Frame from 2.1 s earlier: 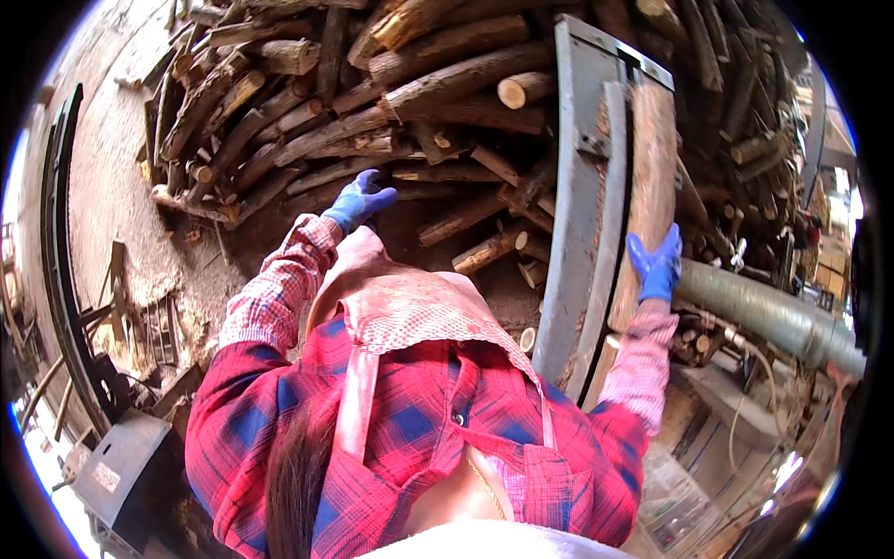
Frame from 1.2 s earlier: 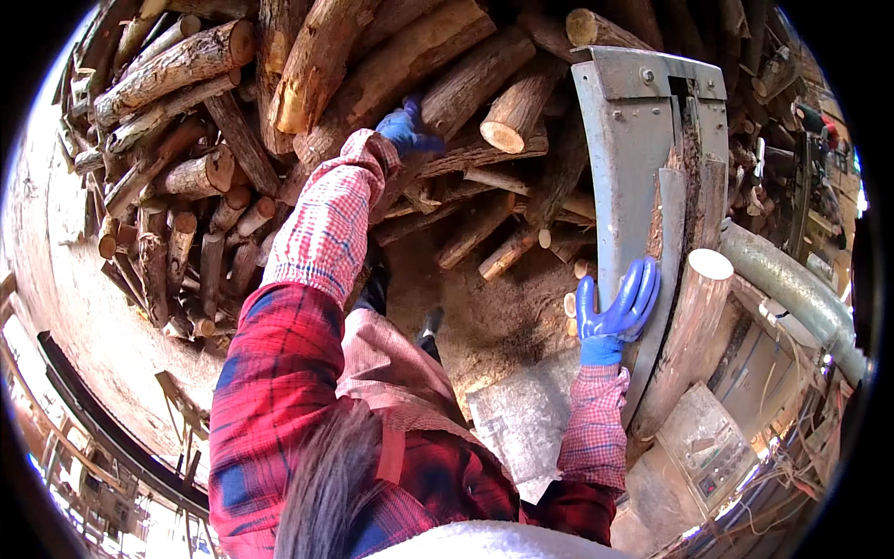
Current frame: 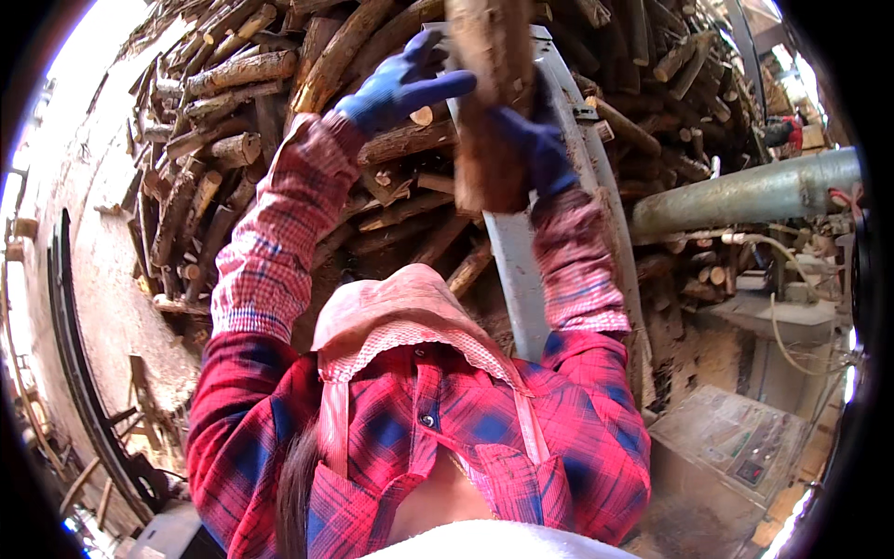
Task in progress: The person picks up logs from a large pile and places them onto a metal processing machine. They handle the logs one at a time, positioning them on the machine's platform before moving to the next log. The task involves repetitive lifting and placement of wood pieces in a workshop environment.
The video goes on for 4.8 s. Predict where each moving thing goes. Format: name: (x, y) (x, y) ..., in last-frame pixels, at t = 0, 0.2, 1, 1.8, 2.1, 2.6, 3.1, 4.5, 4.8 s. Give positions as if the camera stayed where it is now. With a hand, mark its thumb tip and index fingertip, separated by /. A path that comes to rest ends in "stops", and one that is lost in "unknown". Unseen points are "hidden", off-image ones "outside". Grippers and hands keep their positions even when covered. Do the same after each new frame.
smooth reddish-brown log: (492, 98) (549, 85) (499, 100) (499, 100) (499, 100) (499, 100) (499, 100) hidden hidden
knotty log with orange patches: (339, 56) (339, 56) (339, 56) (310, 88) (316, 114) (336, 185) (553, 78) (620, 275) (620, 275)
slim brown log: hidden hidden (372, 40) (372, 40) (372, 40) (372, 40) (372, 40) (401, 25) (398, 27)
left hand: (465, 84)/(458, 44) (434, 96)/(412, 72) (309, 168)/(293, 171) (332, 82)/(313, 61) (320, 115)/(321, 119) (325, 184)/(339, 186) (489, 90)/(475, 72) (382, 69)/(378, 45) (380, 66)/(378, 42)
right hand: (490, 115)/(518, 67) (541, 118)/(581, 77) (438, 104)/(451, 66) (438, 103)/(453, 70) (389, 112)/(425, 75) (332, 207)/(344, 194) (548, 93)/(570, 64) (426, 84)/(430, 64) (426, 84)/(430, 64)

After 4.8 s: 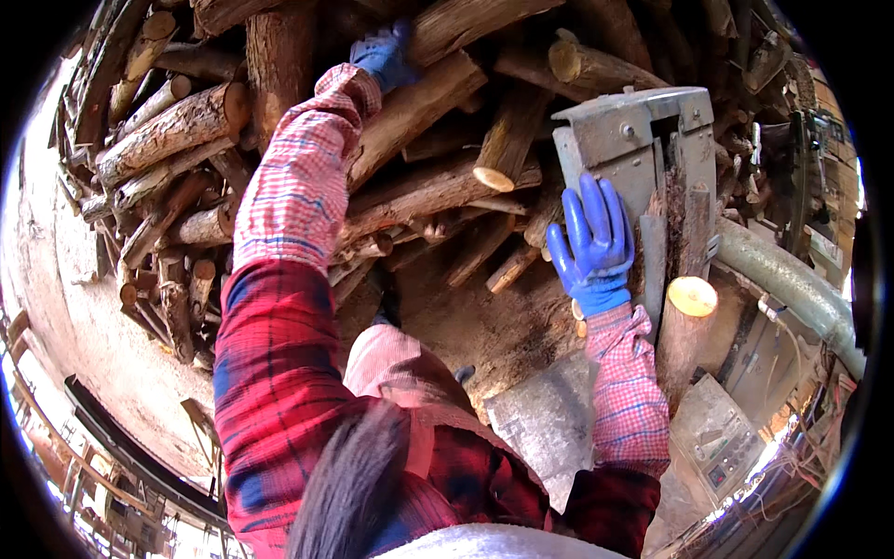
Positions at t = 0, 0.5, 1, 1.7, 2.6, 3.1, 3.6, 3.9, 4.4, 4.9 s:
slim brown log: (468, 21) (373, 279) (575, 442) (689, 274) (683, 331) (683, 331) (683, 331) (683, 331) (683, 331) hidden
straight log with stringy bark: (412, 112) (412, 112) (412, 112) (412, 112) (402, 115) (374, 260) (478, 406) (717, 359) (678, 252) (674, 310)
left hand: (420, 71)/(406, 20) (353, 270)/(368, 253) (572, 415)/(564, 337) (387, 323)/(360, 304) (385, 167)/(362, 114) (358, 257)/(388, 248) (423, 371)/(459, 318) (638, 429)/(640, 359) (383, 335)/(342, 317) (351, 275)/(347, 279)
right hand: (561, 228)/(572, 189) (538, 227)/(558, 184) (567, 396)/(574, 331) (665, 313)/(712, 290) (558, 267)/(592, 228) (519, 282)/(585, 241) (486, 453)/(500, 376) (690, 370)/(733, 346) (666, 303)/(703, 270) (495, 286)/(491, 273)

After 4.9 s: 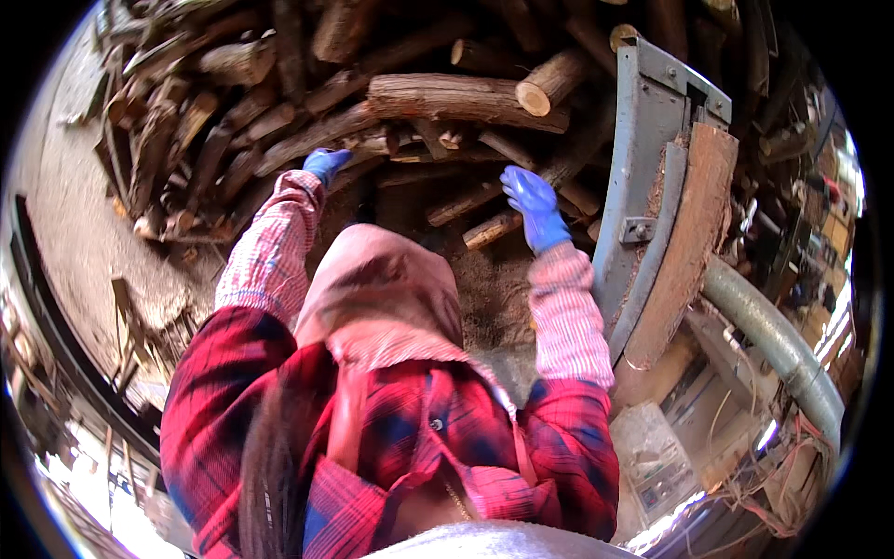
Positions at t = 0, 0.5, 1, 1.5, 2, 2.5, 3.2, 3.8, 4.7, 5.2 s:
thick curved reddish log: (468, 101) (447, 98) (351, 195) (734, 198) hidden hidden hidden hidden hidden hidden
thick rough-barked log: (346, 25) (346, 25) (346, 25) (346, 25) (346, 25) (346, 25) outside (296, 205) hidden hidden
left hand: (350, 153)/(342, 160) (376, 74)/(378, 82) (202, 223)/(208, 214) (621, 88)/(614, 83) (479, 140)/(484, 145) (320, 73)/(332, 81) (314, 52)/(323, 52) (226, 228)/(249, 221) (402, 169)/(405, 170) (306, 227)/(307, 233)
right hand: (514, 178)/(508, 171) (536, 119)/(551, 106) (469, 190)/(449, 179) (780, 386)/(786, 358) (629, 241)/(658, 223) (486, 27)/(522, 1) outside (450, 220)/(422, 150) (566, 291)/(590, 262) (432, 44)/(480, 10)

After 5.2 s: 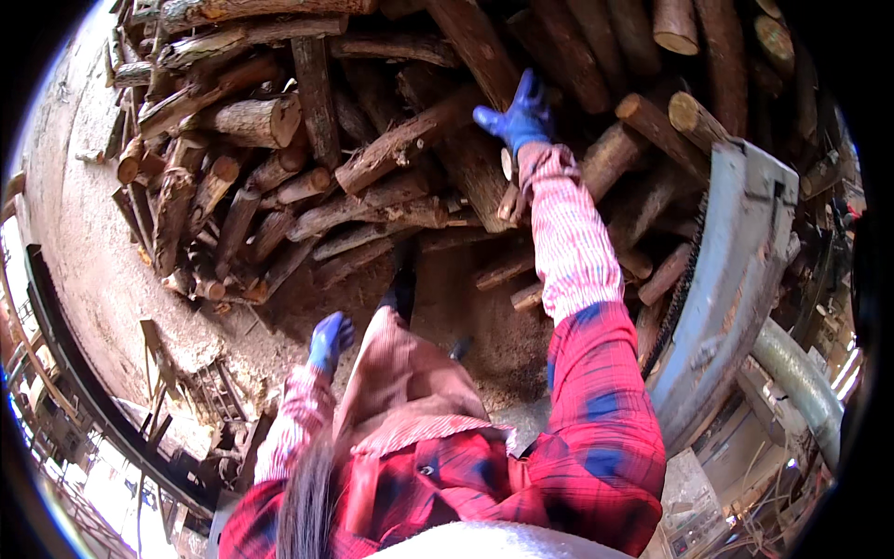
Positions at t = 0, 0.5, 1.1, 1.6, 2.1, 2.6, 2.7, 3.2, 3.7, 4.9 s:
long dark brown log: (482, 49) (490, 247) (666, 538) (643, 482) (605, 525) (605, 525) (605, 525) (605, 525) (605, 525) hidden
tan log with pale cut end: (612, 157) (612, 157) (612, 157) (612, 157) (612, 157) (603, 150) (589, 179) (515, 428) (667, 502) hidden
left hand: (338, 313)/(339, 320) (370, 224)/(397, 221) (659, 502)/(674, 495) (404, 374)/(389, 362) (401, 334)/(398, 319) (315, 340)/(317, 344) (363, 285)/(372, 282) (491, 358)/(510, 332) (648, 501)/(670, 503) (423, 341)/(404, 328)
right hand: (477, 113)/(532, 70) (465, 286)/(460, 236) (654, 542)/(696, 520) (627, 481)/(656, 481) (557, 255)/(578, 229) (594, 157)/(585, 155) (594, 215)/(564, 200) (512, 481)/(510, 422) (645, 495)/(688, 483) (501, 278)/(521, 278)

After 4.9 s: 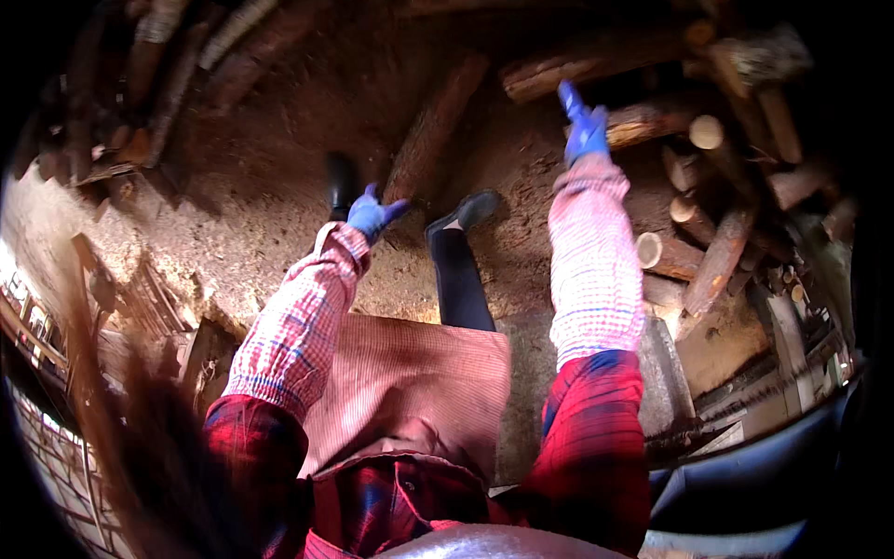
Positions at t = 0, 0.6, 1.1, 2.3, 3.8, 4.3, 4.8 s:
slim dark reddish log: (433, 126) (406, 162) (322, 408) hidden hidden (842, 374) (790, 413)
reddish log with yellow scar: (587, 63) (596, 125) (395, 357) (761, 489) hidden hidden (644, 521)
left hand: (407, 204)/(376, 182) (399, 183)/(401, 176) (323, 391)/(352, 349) unknown
right hand: (566, 94)/(593, 112) (612, 110)/(599, 108) (408, 390)/(381, 365) (710, 484)/(755, 473) unknown

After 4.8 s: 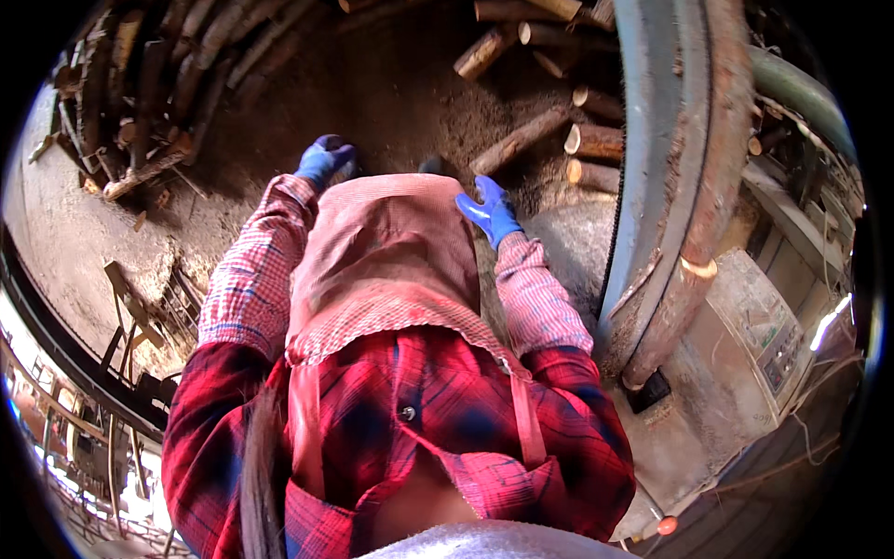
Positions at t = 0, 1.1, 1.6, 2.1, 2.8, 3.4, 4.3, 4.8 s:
flaky pinkish-brown log: (520, 140) (487, 155) (421, 135) (682, 106) (754, 123) (743, 236) hidden hidden
tan log with orange cut end: (485, 52) (456, 87) (362, 148) (248, 243) (386, 191) (470, 108) hidden hidden
left hand: (354, 149)/(344, 142) (479, 86)/(474, 75) (366, 158)/(365, 166) (233, 230)/(253, 226) (338, 170)/(364, 162) (404, 155)/(366, 69) (320, 46)/(302, 50) (225, 107)/(231, 114)
right hand: (460, 200)/(481, 178) (483, 171)/(477, 172) (439, 163)/(420, 166) (603, 156)/(604, 96) (672, 161)/(727, 145) (497, 20)/(399, 2) unknown

